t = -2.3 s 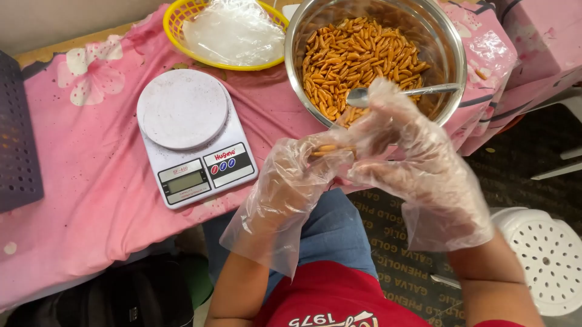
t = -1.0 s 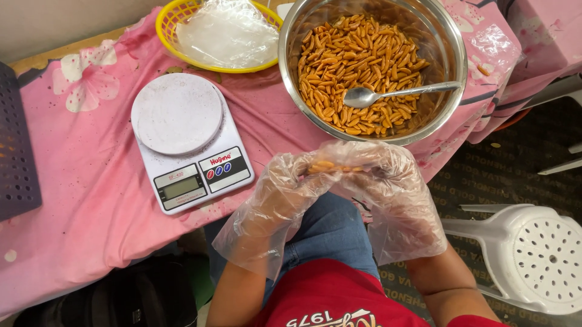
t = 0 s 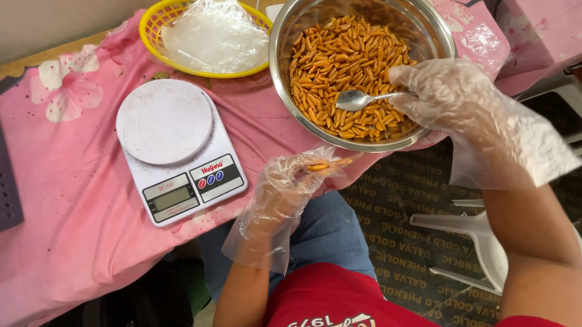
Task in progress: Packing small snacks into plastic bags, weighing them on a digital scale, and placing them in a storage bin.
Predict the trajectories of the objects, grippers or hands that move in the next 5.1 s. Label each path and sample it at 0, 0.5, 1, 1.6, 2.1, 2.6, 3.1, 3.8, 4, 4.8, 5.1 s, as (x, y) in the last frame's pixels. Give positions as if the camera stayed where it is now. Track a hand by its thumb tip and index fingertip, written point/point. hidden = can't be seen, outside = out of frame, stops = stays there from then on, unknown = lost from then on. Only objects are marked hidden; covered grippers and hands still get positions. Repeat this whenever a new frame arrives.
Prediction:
metal spoon: (377, 97) (364, 102) (344, 64) (379, 72) (364, 89) (371, 87) (368, 93) (379, 118) (379, 119) (371, 122) (367, 132)
left hand: (324, 177)/(323, 158) (326, 174)/(326, 156) (324, 176)/(323, 156) (329, 176)/(318, 161) (327, 174)/(329, 157) (330, 174)/(331, 164) (326, 175)/(329, 164) (326, 177)/(331, 171) (326, 180)/(334, 170) (326, 176)/(330, 167) (328, 177)/(335, 163)
right hand: (403, 101)/(397, 78) (392, 99)/(395, 108) (392, 62)/(381, 46) (412, 58)/(406, 57) (383, 81)/(397, 97) (397, 92)/(393, 78) (394, 98)/(394, 87) (407, 117)/(409, 101) (413, 110)/(411, 108) (418, 119)/(433, 41) (401, 123)/(406, 117)

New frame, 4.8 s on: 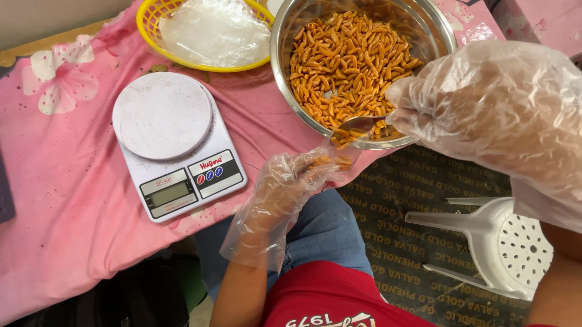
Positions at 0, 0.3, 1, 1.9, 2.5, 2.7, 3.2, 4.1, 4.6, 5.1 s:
metal spoon: (376, 119) (371, 129) (381, 83) (364, 91) stops
small clear plastic snack bag: (335, 156) (333, 156) (331, 148) (363, 111) (409, 56) (409, 76) (408, 75) (416, 78) (414, 88) (364, 124)
left hand: (329, 173)/(332, 164) (331, 174)/(338, 160) (317, 163)/(321, 156) (369, 142)/(370, 137) (326, 155)/(324, 138) (323, 154)/(322, 137) (323, 153)/(322, 133) (324, 153)/(322, 132) (337, 158)/(338, 151) (346, 158)/(343, 142)
right hand: (425, 116)/(443, 36) (406, 120)/(412, 114) (415, 87)/(406, 81) (382, 133)/(378, 119) (418, 60)/(419, 60) (417, 65)/(419, 63) (422, 60)/(427, 61) (430, 64)/(434, 77) (421, 119)/(426, 96) (385, 166)/(382, 130)

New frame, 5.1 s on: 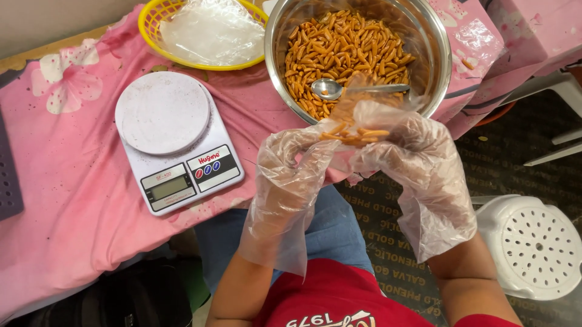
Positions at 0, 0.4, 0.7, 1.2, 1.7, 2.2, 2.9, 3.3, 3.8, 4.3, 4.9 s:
small clear plastic snack bag: (356, 123) (349, 144) (341, 146) (331, 181) (275, 205) (167, 193) outside outside outside outside hidden
small clear plastic snack bag: hidden hidden hidden hidden hidden hidden hidden hidden (211, 23) (206, 13) (310, 141)
left hand: (334, 150)/(330, 135) (344, 158)/(347, 146) (331, 159)/(333, 143) (322, 189)/(317, 165) (251, 216)/(232, 196) (97, 223)/(82, 235) (45, 229)/(64, 212) (92, 214)/(73, 216) (81, 221)/(86, 210) (79, 213)/(65, 223) (308, 155)/(312, 146)
right hand: (371, 157)/(367, 123) (359, 173)/(356, 142) (362, 161)/(376, 158) (329, 190)/(330, 167) (244, 222)/(238, 213) (74, 227)/(79, 230) outside (174, 50)/(171, 41) (219, 25)/(234, 24) (210, 0)/(222, 7) (334, 143)/(327, 123)

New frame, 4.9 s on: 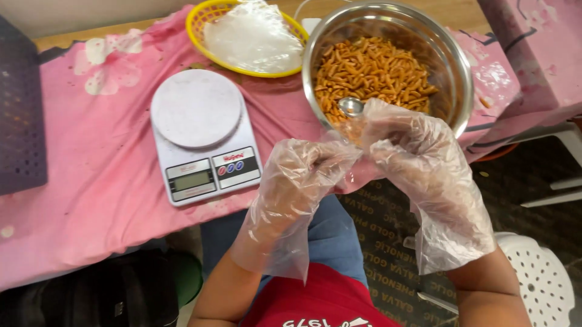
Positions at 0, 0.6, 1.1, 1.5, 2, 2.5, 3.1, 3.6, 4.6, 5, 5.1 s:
metal spoon: (355, 108) (355, 108) (384, 114) (377, 118) (378, 99) (403, 140) (390, 157) (367, 159) (365, 162) (366, 159) (368, 172)
small clear plastic snack bag: (350, 153) (377, 161) (370, 159) (366, 170) (370, 171) (360, 169) (361, 169) (358, 170) (346, 171) (342, 176) (338, 180)
left hand: (349, 165)/(353, 157) (371, 171)/(383, 155) (353, 165)/(366, 158) (349, 176)/(345, 168) (352, 177)/(351, 168) (345, 170)/(340, 163) (351, 154)/(378, 147) (368, 167)/(372, 154) (339, 177)/(350, 156) (323, 176)/(321, 167) (317, 173)/(311, 171)
right hand: (373, 157)/(368, 138) (390, 153)/(384, 153) (420, 104)/(414, 105) (400, 121)/(402, 119) (414, 107)/(403, 104) (444, 142)/(429, 124) (422, 151)/(437, 163) (420, 165)/(398, 143) (402, 172)/(385, 148) (402, 166)/(387, 142) (417, 177)/(390, 152)

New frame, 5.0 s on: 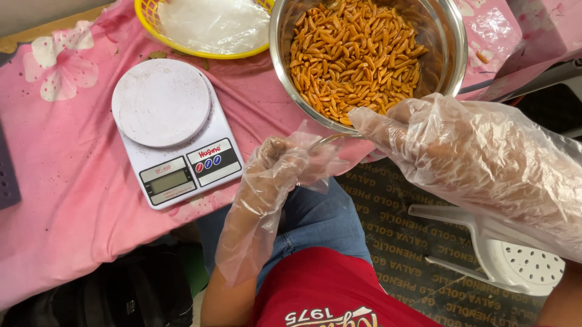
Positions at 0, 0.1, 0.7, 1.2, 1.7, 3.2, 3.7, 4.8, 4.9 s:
metal spoon: (342, 135) (347, 149) (362, 142) (400, 138) (418, 66) (419, 31) (374, 52) (368, 50) (360, 59)
small clear plastic snack bag: (320, 156) (317, 160) (333, 161) (344, 150) (345, 150) (344, 148) (342, 145) (345, 149) (345, 149)
left hand: (299, 159)/(296, 149) (294, 155)/(288, 153) (318, 182)/(324, 172) (323, 156)/(331, 138) (329, 163)/(333, 145) (332, 156)/(340, 146) (326, 155)/(337, 135) (329, 155)/(336, 144) (331, 159)/(342, 146)
right hand: (383, 139)/(363, 113) (400, 150)/(368, 125) (417, 149)/(378, 117) (437, 123)/(436, 105) (476, 60)/(469, 48) (431, 37)/(428, 35) (411, 53)/(408, 51) (403, 53)/(400, 49) (396, 51)/(393, 48)

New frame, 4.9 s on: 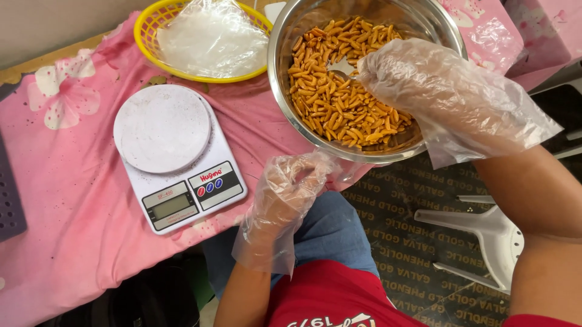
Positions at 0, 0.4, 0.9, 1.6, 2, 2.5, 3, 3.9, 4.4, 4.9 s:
metal spoon: (351, 75) (381, 57) (392, 102) (357, 128) (406, 63) (349, 58) (383, 51) (418, 69) (405, 86) (355, 119)
small clear plastic snack bag: (338, 170) (334, 168) (328, 164) (333, 166) (330, 162) stops
left hand: (325, 180)/(334, 168) (321, 178)/(326, 167) (320, 173)/(328, 164) (315, 177)/(325, 166) (323, 164)/(323, 157) (317, 161)/(317, 159) (314, 168)/(319, 162) (315, 169)/(326, 159) (315, 169)/(324, 165) (314, 162)/(316, 164)
right hand: (386, 66)/(383, 62) (404, 58)/(400, 56) (428, 97)/(419, 82) (425, 90)/(425, 94) (444, 44)/(467, 38) (396, 32)/(405, 27) (421, 50)/(417, 43) (443, 68)/(446, 48) (446, 83)/(444, 80) (401, 104)/(414, 96)

